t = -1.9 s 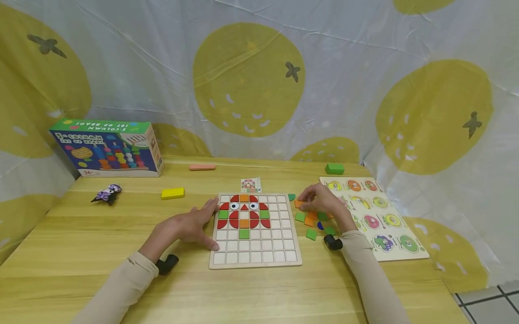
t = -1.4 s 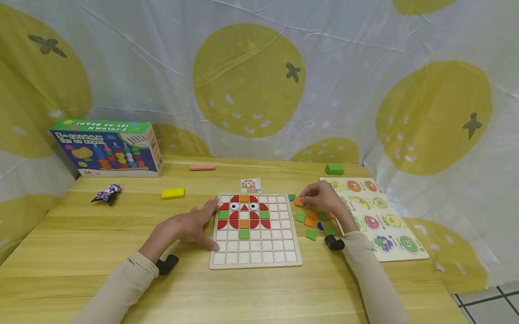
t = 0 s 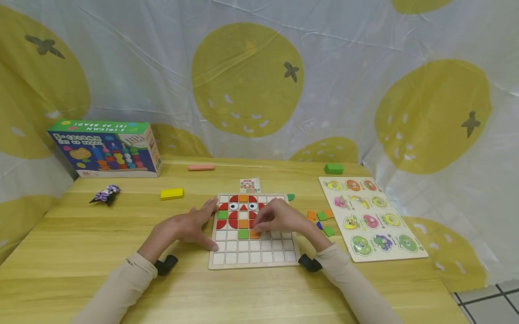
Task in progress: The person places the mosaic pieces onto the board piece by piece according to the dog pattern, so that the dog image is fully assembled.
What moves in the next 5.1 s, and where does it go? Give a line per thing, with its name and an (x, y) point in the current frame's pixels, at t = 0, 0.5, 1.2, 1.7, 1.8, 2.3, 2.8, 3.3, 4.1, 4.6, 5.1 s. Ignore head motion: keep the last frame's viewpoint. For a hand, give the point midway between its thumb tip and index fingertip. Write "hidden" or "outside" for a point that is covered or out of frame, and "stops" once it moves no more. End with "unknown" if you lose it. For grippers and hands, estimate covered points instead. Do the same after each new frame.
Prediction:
orange square tile: (311, 215) (311, 215) (308, 214) (306, 215) (306, 213) (276, 219) (266, 234) stops
right hand: (250, 229) (299, 210) (306, 216) (301, 214) (300, 213) (273, 216) (261, 231) (261, 233) (285, 194) (287, 200) (285, 194)

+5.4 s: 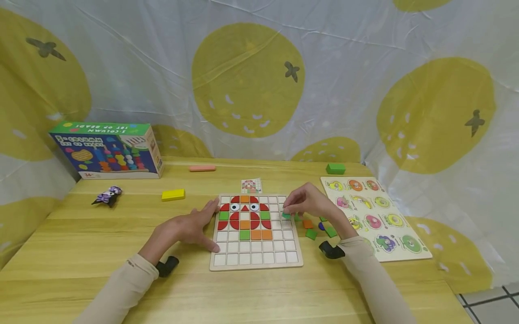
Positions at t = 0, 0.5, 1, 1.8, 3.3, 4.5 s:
teal quarter-circle tile: (286, 215) (279, 235) stops
blue semicircle tile: (321, 226) (321, 226) (321, 226) (321, 226) (305, 215) (303, 215)
right hand: (279, 211) (269, 230) (271, 232) (315, 223) (304, 220) (298, 219)

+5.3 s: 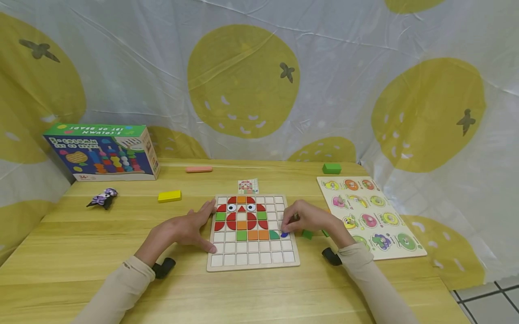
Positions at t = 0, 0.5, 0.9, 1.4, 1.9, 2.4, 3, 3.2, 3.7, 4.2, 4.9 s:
green square tile: (294, 216) (294, 216) (294, 216) (294, 217) (295, 215) (272, 223) (241, 246) stops
right hand: (278, 233) (279, 230) (291, 213) (290, 218) (291, 216) (267, 221) (237, 245) (237, 246) (243, 238) (288, 223) (293, 229)

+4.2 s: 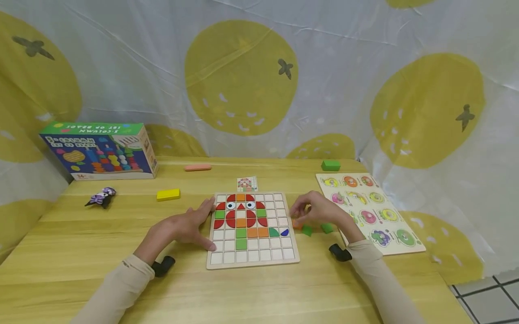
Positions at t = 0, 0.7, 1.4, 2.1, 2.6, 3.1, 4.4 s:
orange square tile: (297, 225) (297, 225) (282, 221) (253, 243) stops
right hand: (287, 221) (292, 226) (277, 220) (246, 243) (249, 239) (306, 207) (322, 207)

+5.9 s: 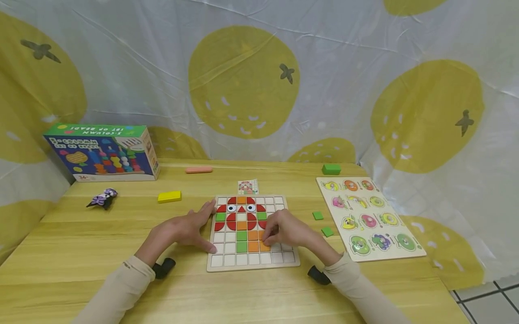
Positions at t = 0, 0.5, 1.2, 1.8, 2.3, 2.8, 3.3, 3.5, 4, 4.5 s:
green square tile: (318, 216) (317, 215) (317, 214) (318, 215) (316, 212) (281, 232) (276, 245) stops
right hand: (259, 245) (271, 229) (310, 215) (313, 217) (311, 211) (278, 228) (270, 242) (270, 243) (283, 224) (302, 233)

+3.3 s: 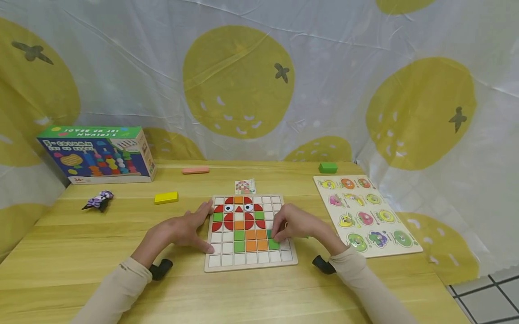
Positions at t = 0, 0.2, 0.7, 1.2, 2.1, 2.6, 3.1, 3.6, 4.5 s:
green square tile: (305, 232) (305, 232) (305, 232) (304, 232) (300, 229) (255, 247) (239, 259) stops
right hand: (268, 241) (267, 242) (280, 223) (300, 232) (297, 228) (252, 245) (235, 259) (236, 260) (319, 234)

